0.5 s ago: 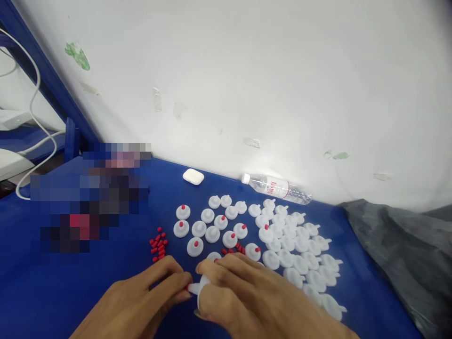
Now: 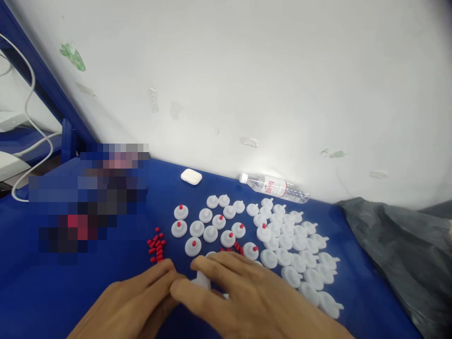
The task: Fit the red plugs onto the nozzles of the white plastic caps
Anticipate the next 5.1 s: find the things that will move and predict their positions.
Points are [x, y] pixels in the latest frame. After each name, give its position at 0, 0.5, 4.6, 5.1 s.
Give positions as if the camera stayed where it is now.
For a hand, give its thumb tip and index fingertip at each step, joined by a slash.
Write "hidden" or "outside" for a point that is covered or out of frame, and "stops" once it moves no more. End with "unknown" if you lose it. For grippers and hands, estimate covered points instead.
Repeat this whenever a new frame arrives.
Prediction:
white plastic nozzle cap: [202, 283] [259, 211] hidden hidden
white plastic nozzle cap: [239, 206] [239, 206] [239, 206] [250, 213]
right hand: [198, 300]/[180, 288] [254, 211]/[249, 209] [245, 217]/[237, 206] [250, 218]/[240, 210]

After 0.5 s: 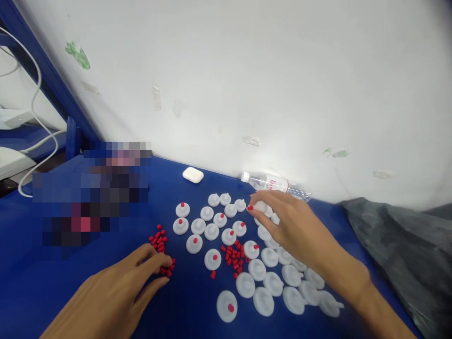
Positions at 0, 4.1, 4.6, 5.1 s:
white plastic nozzle cap: [261, 209] hidden hidden [252, 210]
white plastic nozzle cap: [240, 204] [240, 204] [251, 211] [238, 236]
left hand: [160, 267]/[170, 264] [180, 297]/[217, 275] unknown
right hand: [255, 209]/[250, 207] [247, 215]/[238, 204] [252, 216]/[241, 208] [239, 248]/[232, 233]

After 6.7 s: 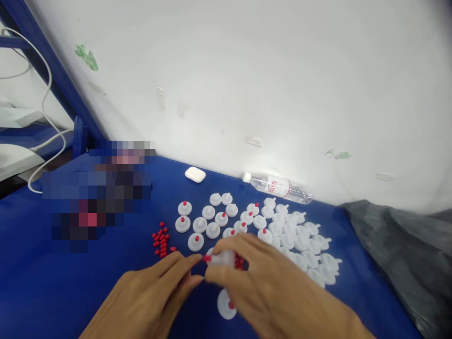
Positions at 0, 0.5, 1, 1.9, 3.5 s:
white plastic nozzle cap: [223, 259] [244, 199] [240, 203] stops
white plastic nozzle cap: [231, 210] [231, 210] [231, 210] [244, 216] [211, 287]
white cap with red plug: [226, 304] [226, 304] [228, 306] [231, 321] hidden
small red plug: [207, 258] [246, 192] [245, 194] [242, 199] [242, 199]
left hand: [192, 280]/[205, 268] [201, 312]/[233, 276] [203, 305]/[232, 286] [206, 305]/[227, 305] [197, 289]/[194, 305]
right hand: [225, 276]/[203, 277] [247, 214]/[241, 197] [252, 213]/[238, 208] [243, 218]/[240, 212] [213, 290]/[203, 297]

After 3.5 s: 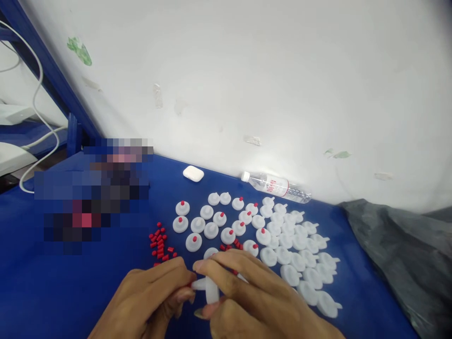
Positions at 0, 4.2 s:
left hand: [195, 292]/[191, 308] [154, 259]/[160, 266]
right hand: [211, 293]/[200, 299] [223, 204]/[221, 200]

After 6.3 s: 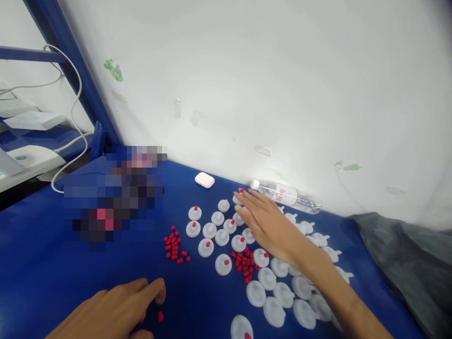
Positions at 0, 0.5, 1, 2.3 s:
white plastic nozzle cap: [223, 205] [223, 205] [236, 207] [207, 255]
small red plug: [241, 190] hidden hidden [242, 200]
right hand: [239, 211]/[233, 195] [231, 217]/[222, 202] [230, 216]/[223, 204] [208, 269]/[200, 254]

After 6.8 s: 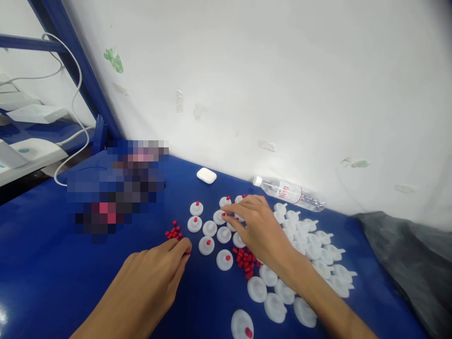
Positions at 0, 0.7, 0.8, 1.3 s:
white plastic nozzle cap: [224, 234] [222, 236] [219, 243] [218, 249]
small red plug: [188, 251] [195, 243] [195, 245] [201, 250]
left hand: [179, 251]/[187, 260] [191, 248]/[198, 240] [190, 249]/[200, 243] [197, 253]/[203, 249]
right hand: [226, 215]/[220, 211] [221, 240]/[214, 237] [212, 251]/[208, 242] [202, 265]/[208, 249]

